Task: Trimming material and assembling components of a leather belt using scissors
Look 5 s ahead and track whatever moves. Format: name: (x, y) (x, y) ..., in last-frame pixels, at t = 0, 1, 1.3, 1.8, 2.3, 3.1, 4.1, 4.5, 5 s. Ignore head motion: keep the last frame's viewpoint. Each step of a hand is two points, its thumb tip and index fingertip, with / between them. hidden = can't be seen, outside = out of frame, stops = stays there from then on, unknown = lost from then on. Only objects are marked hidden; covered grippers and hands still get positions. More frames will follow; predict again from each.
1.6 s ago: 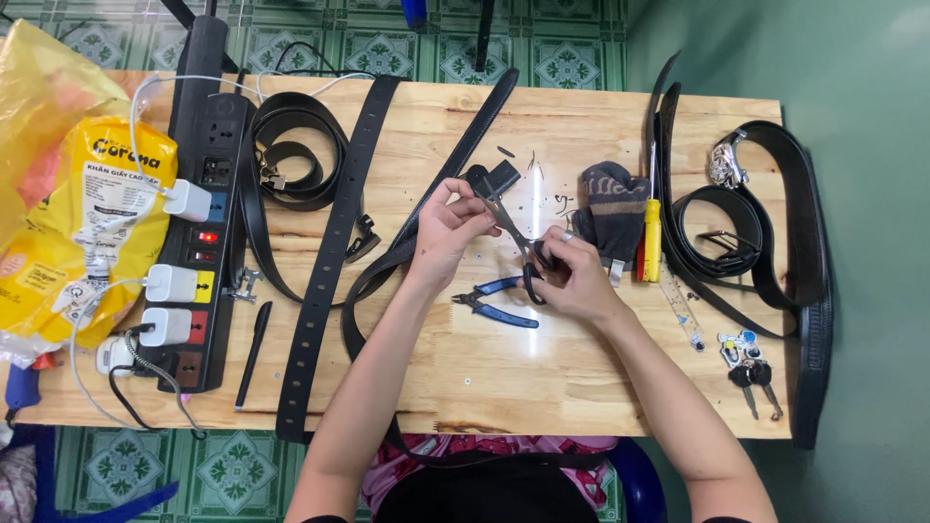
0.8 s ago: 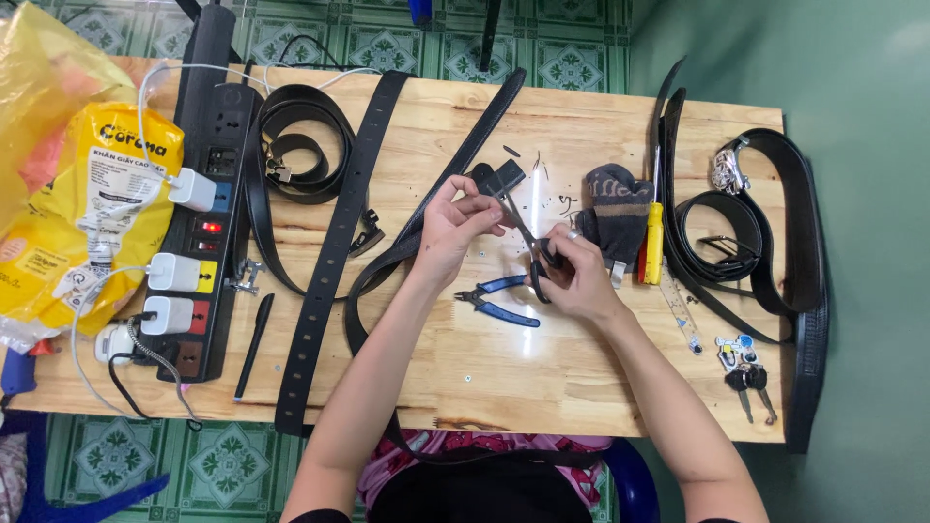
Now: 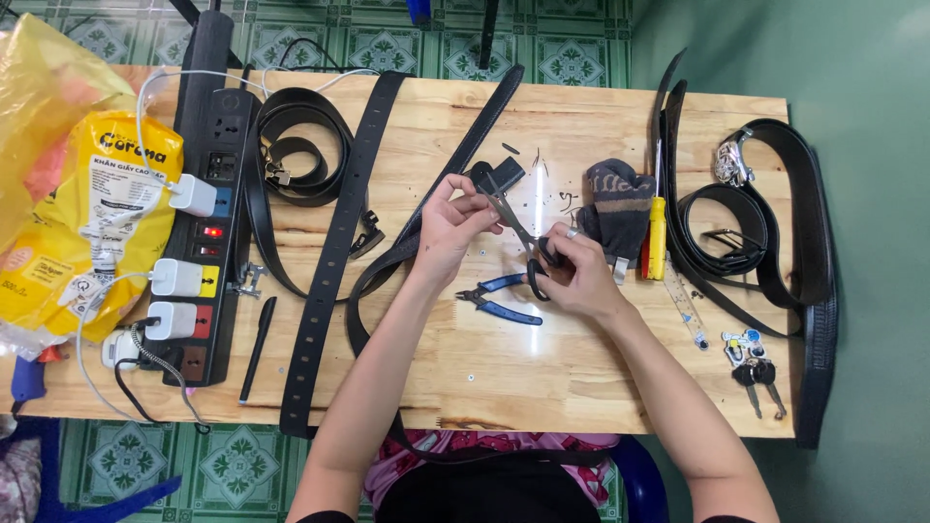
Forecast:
left hand: (496, 212)/(473, 194) (500, 210)/(477, 179) (498, 206)/(470, 183) (498, 205)/(469, 183) (498, 205)/(471, 185) (496, 203)/(469, 184) (498, 202)/(469, 183) (496, 203)/(469, 184) (486, 200)/(459, 181)
right hand: (521, 275)/(552, 269) (525, 261)/(559, 263) stops

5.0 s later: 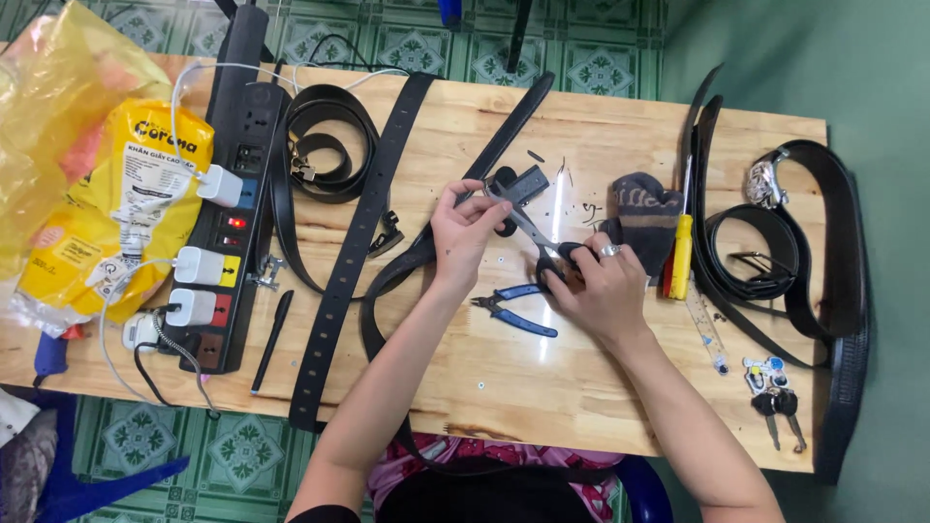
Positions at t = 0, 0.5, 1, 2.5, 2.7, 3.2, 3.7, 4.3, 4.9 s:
black-handled scissors: (541, 241) (536, 245) (589, 212) (541, 184) (541, 184) (541, 184) (541, 184) (541, 184) hidden
left hand: (508, 205)/(481, 185) (481, 188)/(447, 174) (525, 210)/(502, 194) (493, 252)/(554, 170) (495, 259)/(561, 173) (515, 273)/(600, 211) (535, 292)/(610, 226) (573, 277)/(605, 222) (528, 227)/(577, 180)
right hand: (543, 266)/(575, 268) (543, 268)/(573, 272) (579, 248)/(601, 255) (506, 256)/(505, 238) (496, 251)/(498, 226) (495, 281)/(497, 252) (495, 290)/(488, 265) (515, 284)/(485, 275) (536, 239)/(511, 202)

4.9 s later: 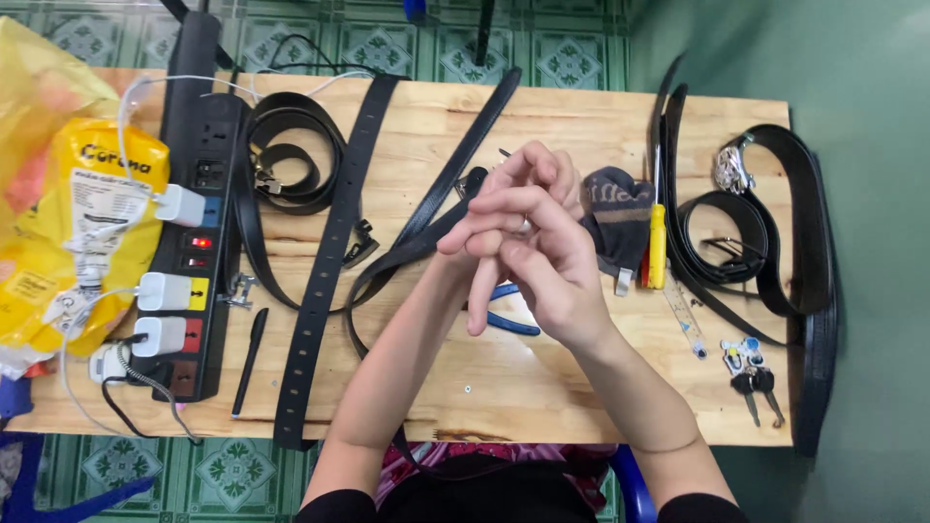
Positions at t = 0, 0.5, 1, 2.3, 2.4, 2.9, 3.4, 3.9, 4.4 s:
black-handled scissors: hidden hidden hidden (526, 217) (531, 215) (581, 215) (543, 230) (570, 212) (558, 211)
black leather belt strap with cut end: (387, 263) (387, 263) (387, 263) (383, 268) (380, 267) (414, 242) (407, 245) (401, 251) (362, 261)
left hand: (501, 229)/(548, 177) (514, 227)/(549, 165) (532, 231)/(548, 152) (490, 215)/(486, 179) (493, 214)/(489, 175) (482, 187)/(485, 124) (486, 206)/(495, 155) (466, 193)/(465, 153) (477, 216)/(463, 165)
right hand: (508, 242)/(480, 206) (517, 237)/(501, 198) (536, 219)/(521, 193) (521, 261)/(535, 223) (532, 259)/(542, 220) (570, 245)/(589, 219) (528, 269)/(545, 238) (562, 232)/(571, 215) (550, 239)/(560, 227)

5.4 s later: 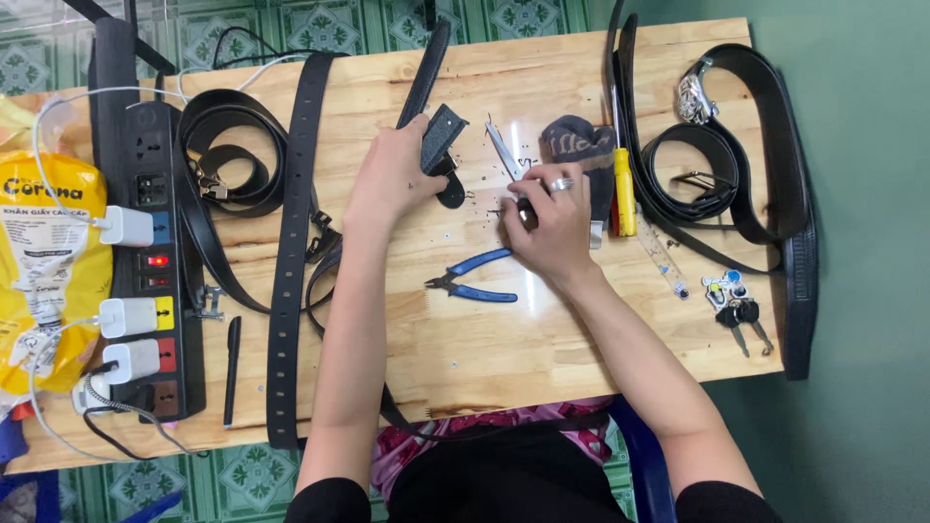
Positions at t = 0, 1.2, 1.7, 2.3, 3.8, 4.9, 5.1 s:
black-handled scissors: (514, 171) (511, 167) (511, 167) (517, 186) (521, 171) (510, 199) (487, 202)
black leather belt strap with cut end: (331, 259) (387, 230) (396, 231) (383, 216) (372, 224) (340, 267) (342, 269)
black leather tab with metal buckle: (449, 183) (467, 193) (477, 202) (440, 127) (427, 120) (467, 163) (459, 172)
left hand: (442, 191)/(425, 146) (466, 189)/(462, 162) (469, 197)/(476, 163) (426, 133)/(410, 123) (431, 127)/(411, 110) (469, 163)/(448, 164) (461, 166)/(447, 165)
right hand: (506, 197)/(512, 193) (493, 215)/(484, 210) (496, 213)/(500, 220) (523, 221)/(549, 210) (528, 205)/(547, 209) (519, 209)/(529, 207) (523, 204)/(523, 196)

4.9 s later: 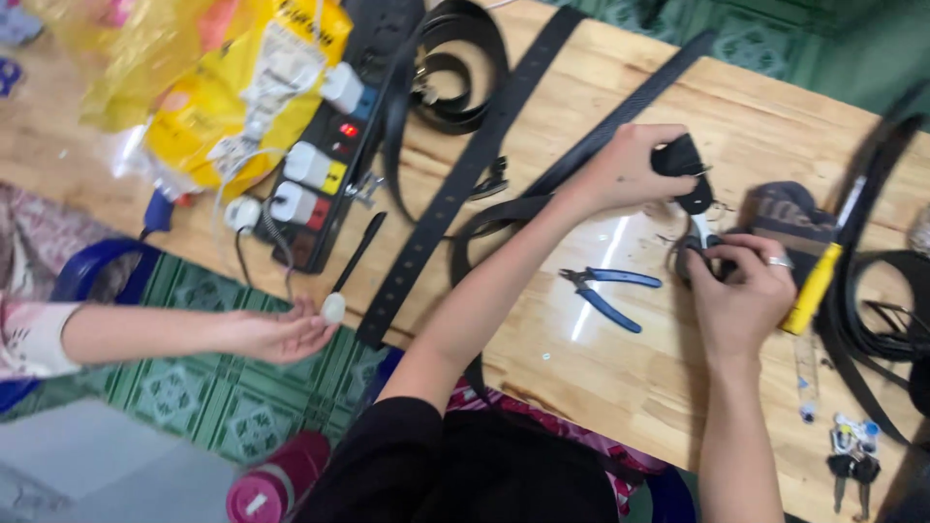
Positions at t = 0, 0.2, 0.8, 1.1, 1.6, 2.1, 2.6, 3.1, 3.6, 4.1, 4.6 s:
black-handled scissors: (703, 234) (689, 227) (684, 237) (684, 237) (684, 237) (684, 237) hidden hidden hidden hidden hidden
black leather tab with metal buckle: (692, 180) (675, 184) (676, 202) (673, 203) (669, 207) (666, 211) (663, 215) (665, 215) (658, 214) (665, 214) (657, 211)
translucent white oval lump: (333, 308) (333, 308) (333, 308) (321, 306) (591, 142) (677, 125) (719, 111) (742, 99) (727, 108) (734, 98) (753, 154)
left hand: (687, 180)/(666, 171) (675, 179)/(661, 171) (677, 193)/(695, 154) (675, 199)/(688, 163) (708, 200)/(717, 168) (712, 209)/(712, 182) (686, 199)/(674, 179) (684, 198)/(679, 170) (679, 193)/(667, 179) (687, 199)/(671, 179) (672, 200)/(659, 174)
right hand: (695, 247)/(708, 251) (715, 246)/(721, 238) (383, 318)/(360, 275) (312, 306)/(304, 289) (578, 165)/(599, 132) (671, 155)/(732, 96) (741, 137)/(763, 93) (784, 115)/(758, 115) (758, 127)/(756, 142) (760, 125)/(757, 127) (793, 171)/(793, 161)

